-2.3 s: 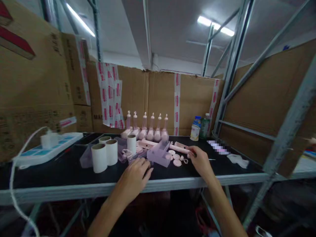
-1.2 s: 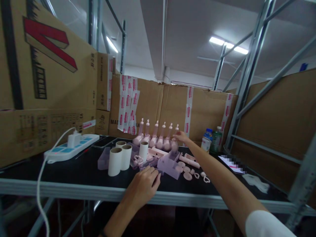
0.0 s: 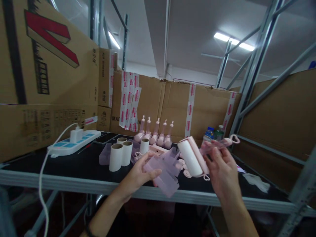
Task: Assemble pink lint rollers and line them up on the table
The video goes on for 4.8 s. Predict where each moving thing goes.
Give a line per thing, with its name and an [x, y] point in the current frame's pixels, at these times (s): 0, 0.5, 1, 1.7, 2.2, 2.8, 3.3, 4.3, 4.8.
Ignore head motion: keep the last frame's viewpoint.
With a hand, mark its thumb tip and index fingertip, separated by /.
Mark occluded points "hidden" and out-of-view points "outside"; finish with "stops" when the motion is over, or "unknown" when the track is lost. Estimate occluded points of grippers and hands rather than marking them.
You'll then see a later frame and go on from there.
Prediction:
translucent purple roller cover: [162, 175] [156, 169] [161, 163] stops
white adhesive roll: [190, 158] [208, 161] [202, 164] [166, 176] [185, 199] [187, 200] [187, 197] [187, 200] [178, 197]
pink roller frame: [199, 155] [216, 159] [211, 161] [177, 169] [199, 193] [195, 193] [194, 189] [191, 190] [190, 190]
clear purple handle tube: [214, 146] [231, 151] [226, 152] [193, 161] hidden hidden hidden hidden hidden
pink heart-loop handle cap: [232, 140] [251, 147] [244, 146] [210, 153] hidden hidden hidden hidden [191, 219]
left hand: [161, 171]/[158, 159] [148, 177]/[145, 160] [153, 166]/[148, 155] [171, 166]/[164, 155] [195, 198]/[193, 190] [196, 201]/[193, 190] [196, 197]/[191, 185] [199, 207]/[188, 191] [189, 210]/[183, 191]
right hand: [214, 147]/[213, 144] [232, 151]/[231, 148] [227, 152]/[225, 149] [197, 161]/[192, 154] [191, 199]/[186, 171] [198, 187]/[182, 175] [195, 185]/[181, 174] [196, 194]/[183, 179] [187, 193]/[175, 173]

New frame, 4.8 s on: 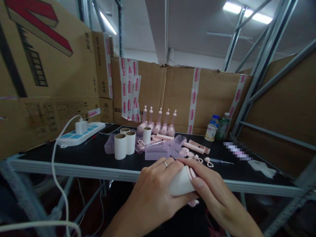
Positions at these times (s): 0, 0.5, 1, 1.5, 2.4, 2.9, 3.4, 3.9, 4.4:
white adhesive roll: [181, 182] [181, 185] [172, 171] [156, 162] [154, 157] [150, 159] [160, 160] [149, 156] [169, 157]
pink roller frame: [193, 176] [192, 184] [191, 192] [211, 175] [196, 137] [199, 139] stops
clear purple handle tube: hidden [184, 208] [192, 218] [219, 205] hidden hidden hidden hidden hidden
pink heart-loop handle cap: [194, 203] [189, 213] [208, 225] outside hidden hidden hidden hidden hidden
round pink roll end cap: hidden hidden [181, 164] [157, 179] [155, 174] [156, 176] [166, 188] hidden hidden
round pink roll end cap: hidden hidden hidden hidden hidden [143, 143] [156, 143] [142, 141] [178, 152]
left hand: [192, 194]/[185, 177] [190, 195]/[185, 177] [195, 181]/[184, 170] [156, 141]/[161, 148] [151, 143]/[155, 144] [146, 145]/[148, 148] [160, 150]/[155, 146] [146, 146]/[144, 144] [178, 159]/[177, 149]
right hand: [190, 179]/[177, 160] [192, 178]/[177, 165] [193, 163]/[189, 180] [226, 150]/[220, 164] [194, 137]/[197, 136] [170, 164]/[162, 160] [169, 171]/[165, 171] unknown

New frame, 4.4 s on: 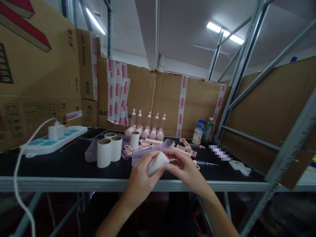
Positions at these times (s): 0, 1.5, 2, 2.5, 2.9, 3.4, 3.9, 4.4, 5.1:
white adhesive roll: [157, 163] hidden hidden hidden [80, 148] stops
pink roller frame: [185, 143] [185, 143] [185, 143] [203, 129] [161, 166] [171, 177] [207, 137] [191, 146] [186, 144]
clear purple handle tube: hidden hidden hidden [189, 145] [182, 150] [172, 158] [157, 169] [157, 165] [170, 167]
pink heart-loop handle cap: hidden hidden hidden hidden [159, 181] [166, 176] [172, 172] [177, 168] [185, 167]
round pink roll end cap: [165, 158] [195, 154] hidden hidden hidden hidden hidden hidden hidden
right hand: [166, 162]/[164, 152] [195, 148]/[191, 146] [187, 143]/[188, 141] [195, 140]/[189, 135] [163, 178]/[153, 170] [174, 200]/[169, 172] [208, 150]/[207, 142] [197, 143]/[201, 146] [181, 157]/[176, 169]

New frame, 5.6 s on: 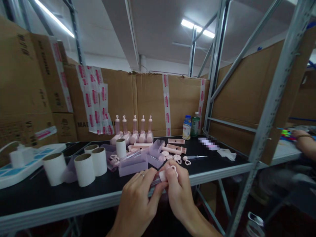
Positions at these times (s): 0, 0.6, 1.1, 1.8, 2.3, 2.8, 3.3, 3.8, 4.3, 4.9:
clear purple handle tube: [155, 179] [129, 161] [126, 160] [128, 159] [128, 159] [128, 159] hidden hidden hidden hidden
pink heart-loop handle cap: [168, 173] [202, 150] [196, 145] hidden hidden hidden hidden [190, 152] stops
translucent purple roller cover: [150, 138] [150, 138] [150, 138] [150, 138] [150, 138] [156, 122] [145, 171] [119, 164] [159, 143] [176, 165]
white adhesive roll: hidden hidden hidden hidden hidden [155, 122] [141, 173] [202, 137] [213, 131] [211, 131]
pink roller frame: [150, 132] [150, 132] [150, 132] [150, 132] [150, 132] [161, 119] [158, 164] [213, 137] [220, 134] [217, 134]
clear purple handle tube: [150, 125] [150, 125] [150, 125] [150, 125] [150, 128] [167, 112] [171, 152] [228, 143] [241, 139] [241, 137]
pink heart-loop handle cap: [151, 118] [151, 118] [151, 118] [151, 118] [151, 118] [176, 105] [189, 142] [249, 148] [264, 144] [264, 140]
left hand: [163, 180]/[160, 181] [130, 169]/[129, 171] [112, 183]/[119, 174] [114, 184]/[112, 186] [123, 191]/[121, 192] [121, 191]/[116, 194] [128, 172]/[129, 159] [114, 159]/[110, 152] [161, 137]/[155, 133] [170, 171]/[170, 166]
right hand: [167, 166]/[166, 181] [203, 144]/[197, 150] [194, 144]/[196, 147] [164, 135]/[166, 135] [144, 127]/[147, 126] [159, 111]/[160, 113] [166, 156]/[165, 147] [222, 139]/[220, 136] [236, 135]/[237, 133] [238, 133]/[235, 132]

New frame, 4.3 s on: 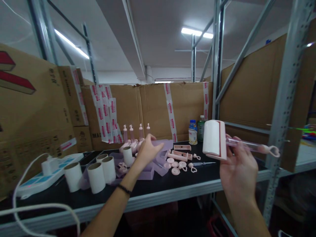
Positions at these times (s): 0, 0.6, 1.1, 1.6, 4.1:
translucent purple roller cover: [161, 151] [178, 173] [178, 171] stops
white adhesive roll: [212, 138] [210, 138] [181, 151] [131, 186] [130, 190]
pink roller frame: [223, 140] [220, 140] [189, 150] [142, 182] [171, 212]
clear purple handle tube: [243, 145] [245, 142] [208, 143] [158, 174] hidden
pink heart-loop handle cap: [270, 151] [269, 146] [225, 139] [176, 166] hidden
left hand: [162, 145]/[157, 142] [174, 179]/[174, 174] [165, 164]/[167, 157] [145, 173]/[139, 171] [126, 170]/[132, 175]
right hand: [236, 142]/[237, 139] [237, 140]/[235, 138] [203, 145]/[200, 139] [162, 204]/[165, 210] [166, 173]/[177, 190]

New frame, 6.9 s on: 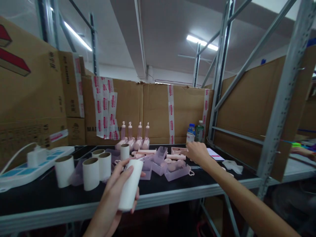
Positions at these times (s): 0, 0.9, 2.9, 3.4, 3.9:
white adhesive roll: [130, 186] [133, 193] hidden [57, 182] hidden
pink roller frame: [186, 152] hidden [176, 152] [199, 146] [198, 179]
clear purple handle tube: hidden hidden hidden [223, 161] [195, 204]
pink heart-loop handle cap: hidden hidden hidden [233, 168] [192, 226]
round pink roll end cap: [125, 209] [135, 209] hidden hidden hidden
left hand: [137, 168]/[135, 160] [126, 181]/[137, 181] unknown
right hand: [182, 150]/[190, 149] [144, 220]/[139, 204] [173, 144]/[175, 137] [195, 134]/[203, 136] [224, 156]/[223, 185]

